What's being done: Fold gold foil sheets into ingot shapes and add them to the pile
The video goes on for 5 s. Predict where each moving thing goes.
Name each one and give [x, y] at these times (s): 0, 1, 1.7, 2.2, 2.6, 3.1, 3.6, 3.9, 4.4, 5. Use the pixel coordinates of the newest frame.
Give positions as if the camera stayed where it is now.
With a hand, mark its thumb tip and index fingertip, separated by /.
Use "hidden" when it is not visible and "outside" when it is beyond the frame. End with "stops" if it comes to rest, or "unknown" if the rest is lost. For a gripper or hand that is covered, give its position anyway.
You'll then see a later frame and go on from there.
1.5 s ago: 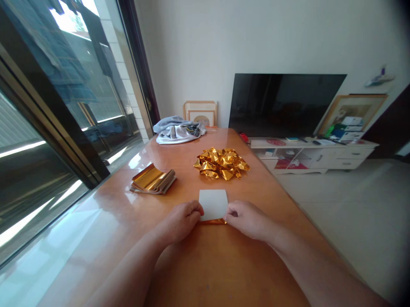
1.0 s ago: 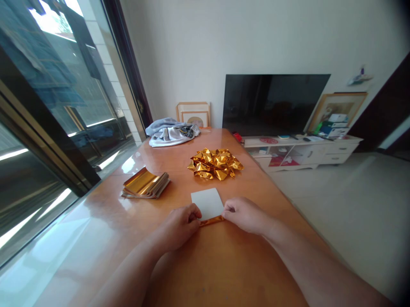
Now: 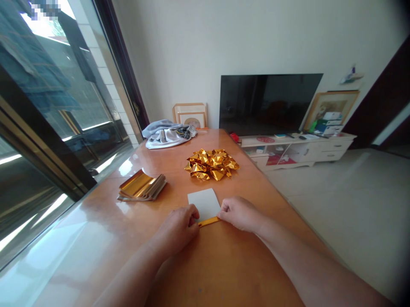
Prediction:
left hand: [192, 227]/[197, 223] [193, 225]/[207, 221] [204, 230]/[213, 231] [203, 230]/[213, 232] [203, 230]/[214, 230] [192, 227]/[201, 231] [190, 228]/[200, 231] stops
right hand: [220, 216]/[225, 217] [222, 216]/[225, 217] [223, 217]/[223, 220] [234, 235]/[223, 224] [223, 224]/[220, 229] [221, 232]/[216, 237] [216, 235]/[208, 237] [211, 238]/[202, 237] [210, 240]/[198, 239] [230, 227]/[226, 232]

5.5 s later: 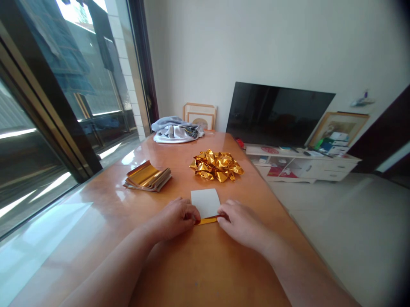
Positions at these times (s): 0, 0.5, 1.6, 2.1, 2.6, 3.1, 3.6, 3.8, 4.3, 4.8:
gold foil sheet with white back: [206, 206] [213, 192] [206, 198] [205, 204] stops
left hand: [192, 221]/[199, 225] [189, 196]/[188, 197] [206, 218]/[208, 219] [190, 218]/[194, 220] [189, 213]/[191, 214] [189, 213]/[190, 215] [189, 214]/[190, 214] [189, 211]/[191, 214] [191, 212]/[193, 213] [195, 216]/[197, 221]
right hand: [224, 216]/[223, 219] [223, 206]/[224, 209] [213, 218]/[214, 221] [214, 216]/[216, 224] [215, 214]/[219, 219] [217, 216]/[220, 220] stops

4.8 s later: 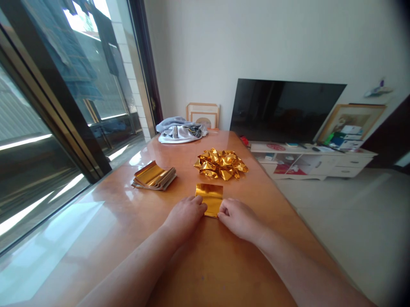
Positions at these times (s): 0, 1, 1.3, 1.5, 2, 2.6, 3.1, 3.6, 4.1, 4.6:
left hand: [200, 213]/[202, 218] [204, 229]/[210, 217] [203, 226]/[210, 218] [204, 227]/[211, 217] [199, 225]/[200, 220] [192, 216]/[188, 222] [201, 215]/[201, 220] [202, 214]/[201, 218] [204, 210]/[202, 216] [211, 211]/[207, 216]
right hand: [224, 214]/[226, 217] [204, 237]/[212, 210] [207, 242]/[217, 211] [208, 243]/[220, 212] [209, 243]/[218, 213] [210, 243]/[218, 212] [215, 233]/[218, 214] [223, 214]/[224, 220] [219, 211]/[218, 214] [216, 212]/[217, 216]

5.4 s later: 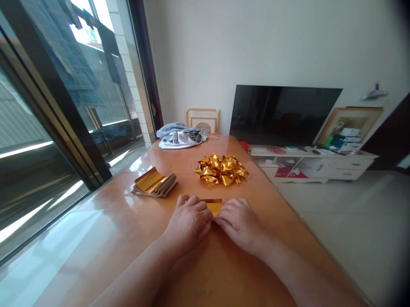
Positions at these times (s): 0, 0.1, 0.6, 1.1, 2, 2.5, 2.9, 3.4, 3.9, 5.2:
left hand: [210, 221]/[207, 225] [206, 218]/[203, 223] [196, 210]/[196, 215] [210, 206]/[207, 215] [200, 213]/[203, 213] [206, 223]/[208, 227] [208, 225]/[211, 227] [198, 224]/[202, 225] [202, 217]/[201, 221] [198, 220]/[201, 220]
right hand: [217, 221]/[218, 224] [219, 219]/[221, 223] [227, 208]/[227, 214] [216, 217]/[216, 222] [233, 191]/[219, 199] [220, 218]/[221, 213] [224, 225]/[225, 228] [225, 220]/[224, 223] [223, 215]/[223, 219] [223, 215]/[224, 216]

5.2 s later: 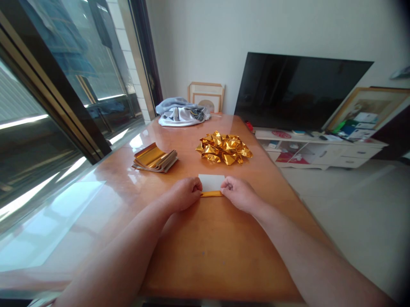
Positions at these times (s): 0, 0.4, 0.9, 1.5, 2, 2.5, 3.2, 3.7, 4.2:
left hand: [198, 194]/[200, 194] [197, 194]/[201, 194] [196, 193]/[201, 194] [197, 192]/[200, 194] [208, 196]/[212, 197] [208, 201]/[213, 198] [208, 204]/[213, 197] [207, 202]/[213, 199] [206, 202]/[209, 200]
right hand: [223, 190]/[223, 192] [222, 191]/[223, 191] [222, 190]/[222, 190] [223, 192]/[223, 190] [225, 191]/[223, 190] [226, 191]/[226, 192] [209, 210]/[215, 191] [218, 204]/[225, 188] [211, 212]/[214, 192]

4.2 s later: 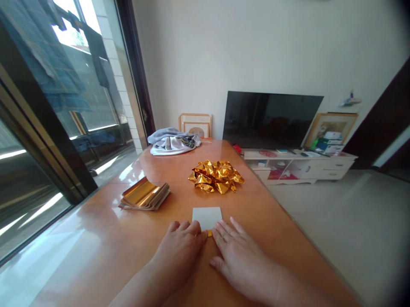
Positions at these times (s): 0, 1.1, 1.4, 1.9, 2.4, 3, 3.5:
gold foil sheet with white back: [208, 219] [207, 217] [206, 221] [208, 221] [209, 224] [210, 226] [214, 213]
left hand: [203, 246]/[206, 243] [201, 247]/[218, 235] [202, 252]/[214, 250] [203, 251]/[214, 248] [200, 233]/[209, 229] [196, 223]/[199, 227] [218, 231]/[214, 224]
right hand: [211, 259]/[212, 231] [212, 264]/[211, 232] [213, 264]/[212, 232] [226, 235]/[227, 240] [222, 230]/[215, 222] [221, 233]/[223, 238] [211, 229]/[215, 234]

